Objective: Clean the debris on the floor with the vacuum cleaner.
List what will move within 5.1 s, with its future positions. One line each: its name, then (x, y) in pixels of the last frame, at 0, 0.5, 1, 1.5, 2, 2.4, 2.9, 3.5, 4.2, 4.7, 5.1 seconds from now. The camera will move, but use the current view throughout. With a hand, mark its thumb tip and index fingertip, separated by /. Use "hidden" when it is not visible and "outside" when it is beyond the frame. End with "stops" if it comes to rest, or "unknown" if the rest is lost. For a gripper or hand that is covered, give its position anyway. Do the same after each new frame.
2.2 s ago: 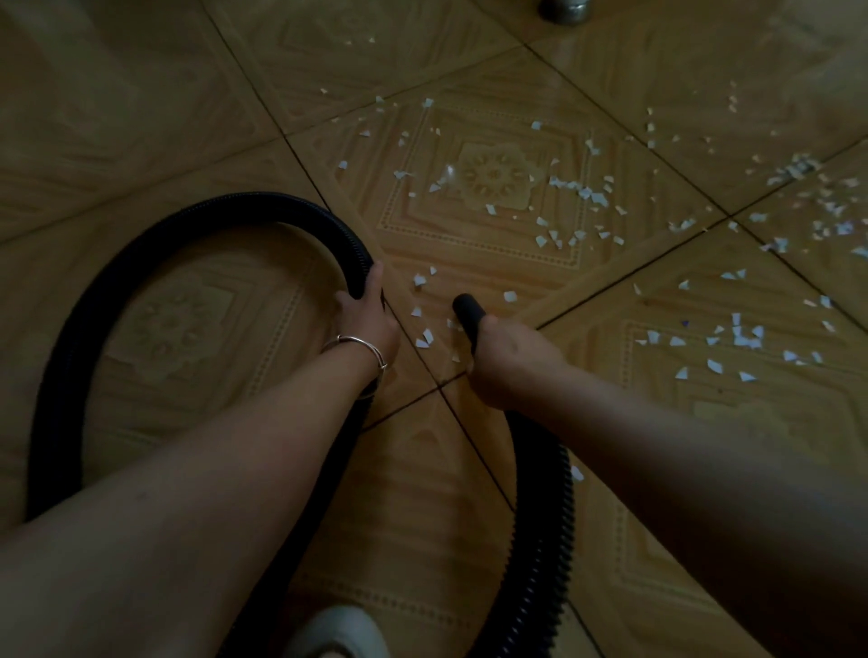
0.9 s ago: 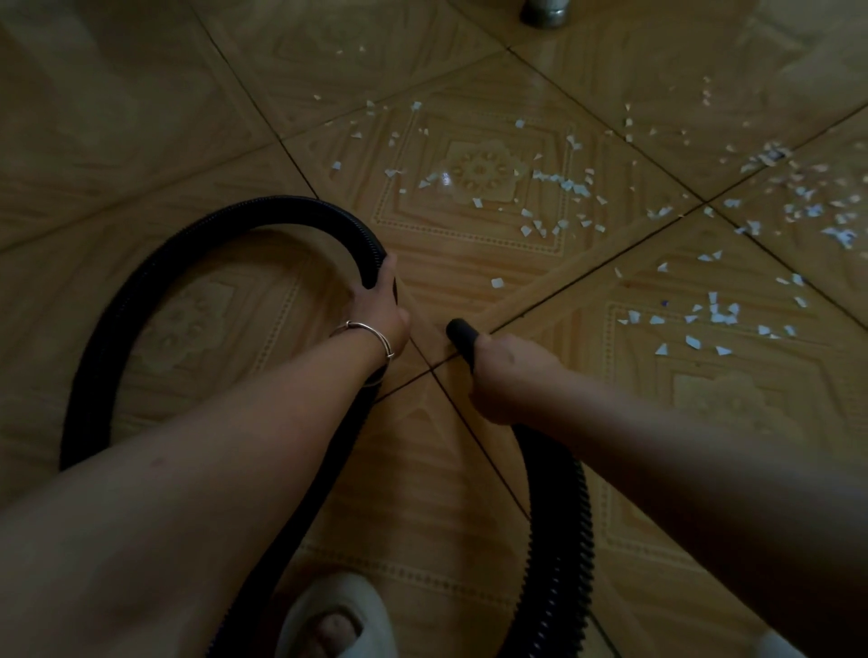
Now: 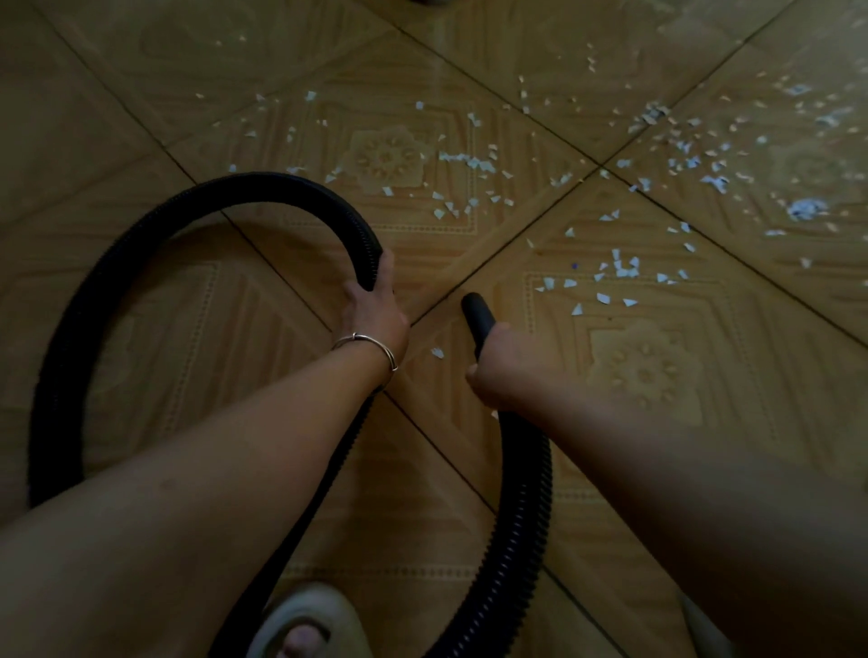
black ribbed vacuum hose: (366, 258) (373, 280) (404, 289) (420, 283) (421, 260) (438, 243) (514, 224) (561, 217) (561, 202) (497, 186) (486, 195)
left hand: (392, 305)/(381, 246) (395, 334)/(389, 269) (419, 342)/(418, 277) (438, 333)/(434, 271) (445, 310)/(437, 247) (463, 298)/(451, 233) (541, 275)/(526, 211) (580, 270)/(574, 205) (585, 256)/(580, 186) (525, 232)/(515, 168) (512, 239)/(499, 180)
right hand: (478, 361)/(494, 345) (456, 418)/(469, 394) (483, 491)/(519, 455) (498, 442)/(526, 423) (527, 384)/(564, 371) (572, 344)/(583, 338) (634, 307)/(634, 303) (676, 328)/(677, 320) (670, 328)/(675, 321) (635, 254)/(645, 246) (595, 282)/(604, 264)

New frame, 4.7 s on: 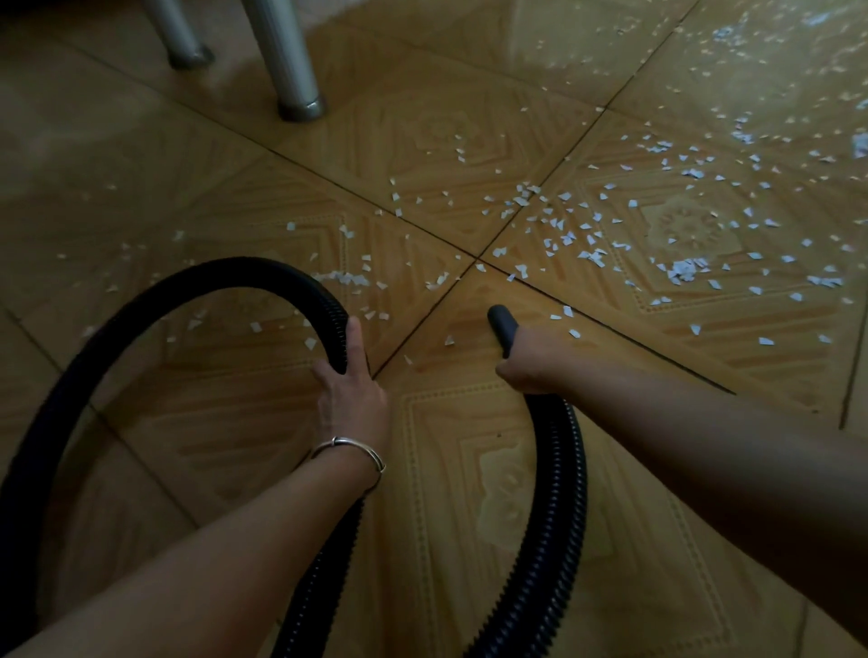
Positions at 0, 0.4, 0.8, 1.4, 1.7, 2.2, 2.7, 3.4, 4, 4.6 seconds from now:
black ribbed vacuum hose: (334, 331) (329, 339) (318, 350) (277, 333) (276, 314) (276, 297) (244, 304) (212, 319) (180, 330) (122, 344)
left hand: (370, 377)/(345, 313) (365, 380)/(338, 322) (344, 369)/(311, 358) (305, 353)/(282, 336) (304, 331)/(270, 310) (304, 318)/(267, 294) (266, 326)/(236, 300) (237, 343)/(204, 319) (209, 354)/(166, 329) (147, 371)/(114, 349)
right hand: (503, 368)/(517, 353) (463, 410)/(476, 381) (415, 403)/(428, 375) (368, 375)/(381, 348) (377, 337)/(391, 316) (371, 306)/(376, 286) (318, 305)/(327, 284) (308, 341)/(317, 319) (254, 348)/(267, 321) (178, 357)/(192, 334)

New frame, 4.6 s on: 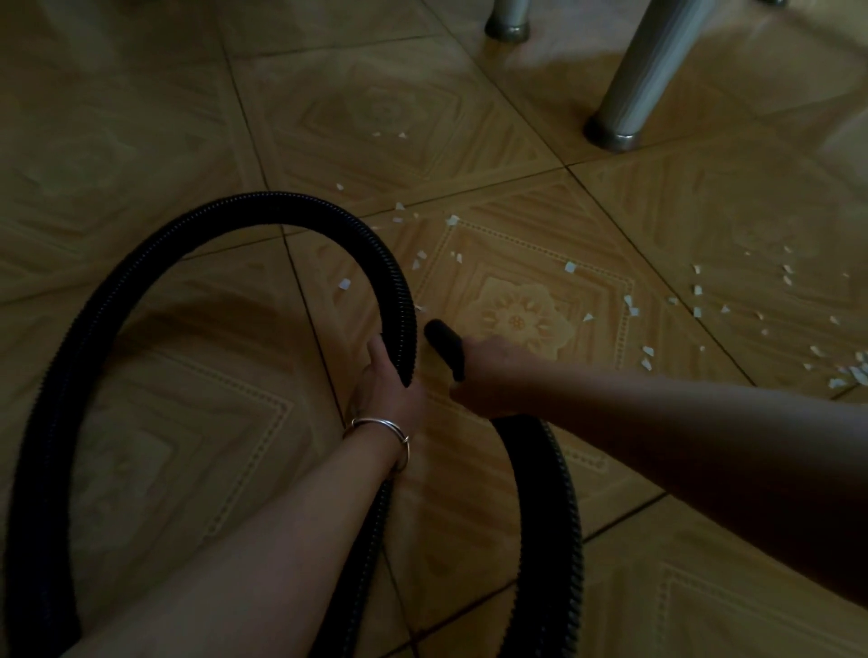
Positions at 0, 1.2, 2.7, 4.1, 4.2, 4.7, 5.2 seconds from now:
black ribbed vacuum hose: (399, 335) (378, 259) (327, 217) (330, 208) (340, 207) (338, 197) (324, 172)
left hand: (409, 376)/(384, 333) (391, 296)/(361, 241) (350, 239)/(323, 212) (349, 247)/(326, 211) (357, 247)/(333, 213) (354, 233)/(328, 200) (342, 201)/(314, 170)
right hand: (454, 385)/(461, 356) (460, 293)/(459, 272) (408, 233)/(423, 219) (364, 307)/(369, 289) (388, 285)/(396, 268) (430, 233)/(443, 217) (355, 208)/(359, 192)

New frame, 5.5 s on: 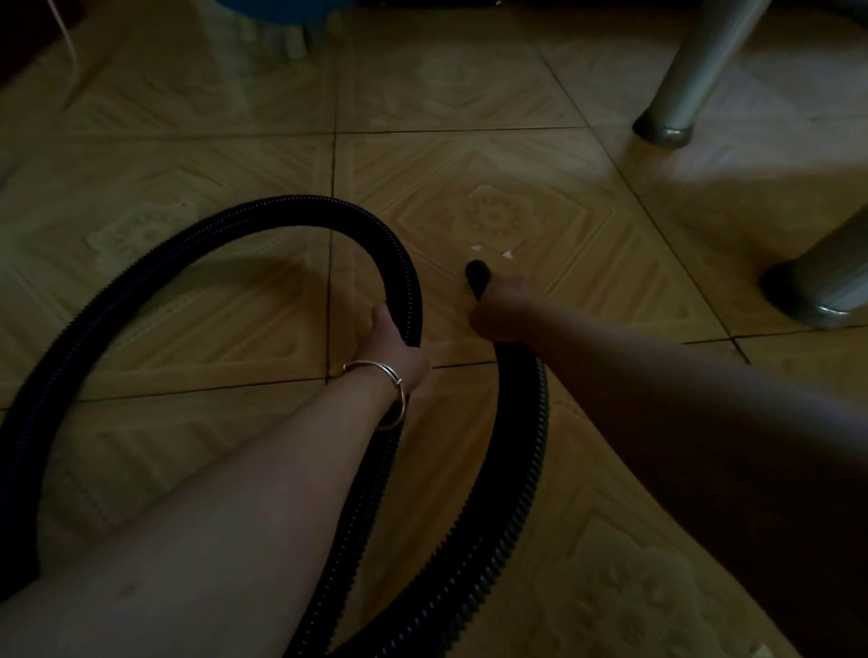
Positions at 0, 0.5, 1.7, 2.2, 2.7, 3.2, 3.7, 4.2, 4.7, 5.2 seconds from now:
black ribbed vacuum hose: (404, 307) (425, 297) (678, 473) (782, 589) outside outside outside outside outside outside
left hand: (416, 351)/(395, 299) (439, 342)/(413, 287) (672, 561)/(644, 438) outside/(731, 529) outside/(807, 588) outside outside outside outside outside
right hand: (481, 313)/(499, 286) (506, 297)/(520, 281) (698, 654)/(751, 625) outside outside outside outside outside outside outside

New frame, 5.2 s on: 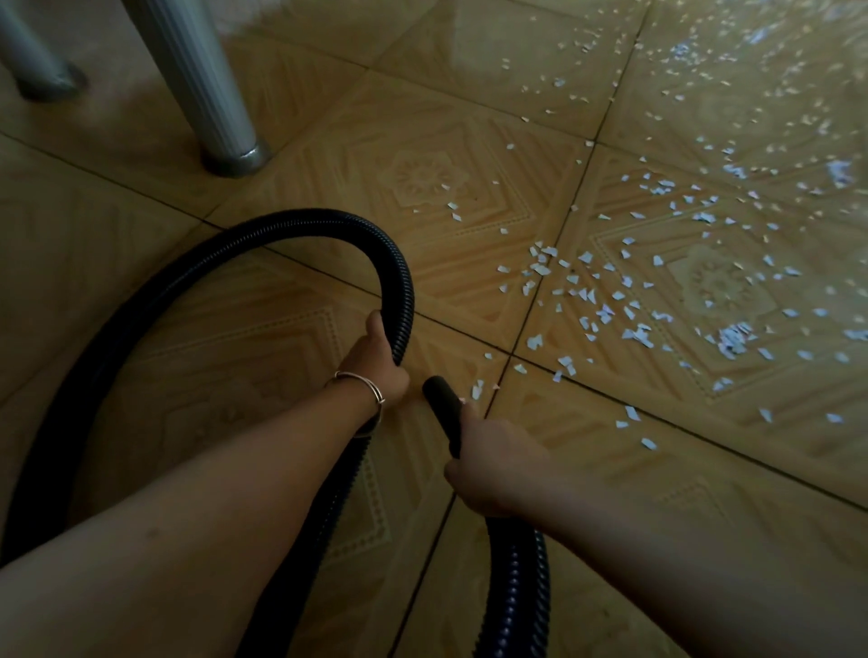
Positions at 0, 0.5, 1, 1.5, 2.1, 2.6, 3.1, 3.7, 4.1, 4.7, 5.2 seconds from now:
black ribbed vacuum hose: (397, 316) (425, 328) (452, 320) (497, 329) (550, 342) (521, 339) (521, 357) (546, 409) (526, 407) (517, 400) (562, 406)
left hand: (399, 369)/(376, 302) (421, 378)/(402, 309) (445, 376)/(430, 305) (489, 383)/(475, 315) (541, 400)/(521, 312) (535, 387)/(533, 365) (502, 419)/(532, 395) (539, 432)/(545, 390) (523, 430)/(526, 395) (507, 412)/(516, 382) (559, 425)/(560, 391)
right hand: (456, 454)/(462, 406) (502, 430)/(514, 403) (536, 406)/(554, 378) (582, 455)/(597, 420) (683, 523)/(673, 482) (673, 471)/(662, 427) (708, 417)/(680, 350) (671, 388)/(655, 342) (623, 358)/(610, 321) (593, 346)/(582, 294) (675, 382)/(671, 347)

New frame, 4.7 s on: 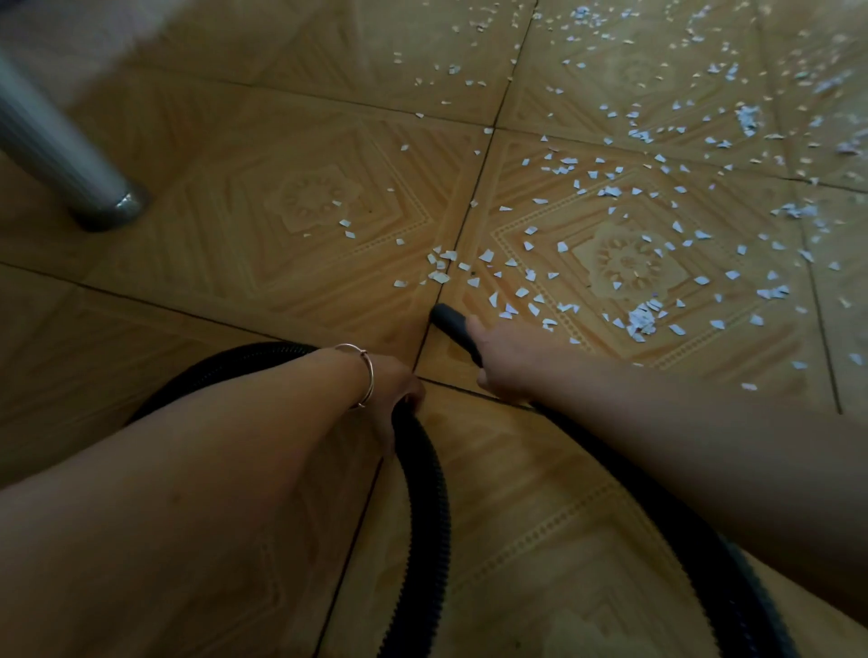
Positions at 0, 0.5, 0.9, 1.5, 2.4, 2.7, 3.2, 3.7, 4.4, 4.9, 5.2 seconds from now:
black ribbed vacuum hose: (410, 429) (454, 430) (466, 427) (523, 438) (561, 440) (590, 435) (617, 447) (610, 445) (634, 449) (644, 450) (635, 445)
left hand: (397, 445)/(414, 407) (445, 454)/(457, 410) (453, 448)/(471, 413) (511, 474)/(503, 419) (550, 469)/(549, 422) (586, 463)/(585, 419) (604, 479)/(596, 431) (600, 473)/(596, 428) (627, 465)/(621, 429) (642, 470)/(626, 430) (634, 463)/(616, 423)
right hand: (480, 359)/(466, 304) (567, 384)/(565, 346) (551, 368)/(549, 314) (645, 433)/(646, 365) (676, 392)/(679, 356) (704, 387)/(703, 358) (734, 438)/(736, 419) (788, 455)/(791, 431) (742, 376)/(743, 362) (867, 405)/outside (774, 363)/(782, 348)

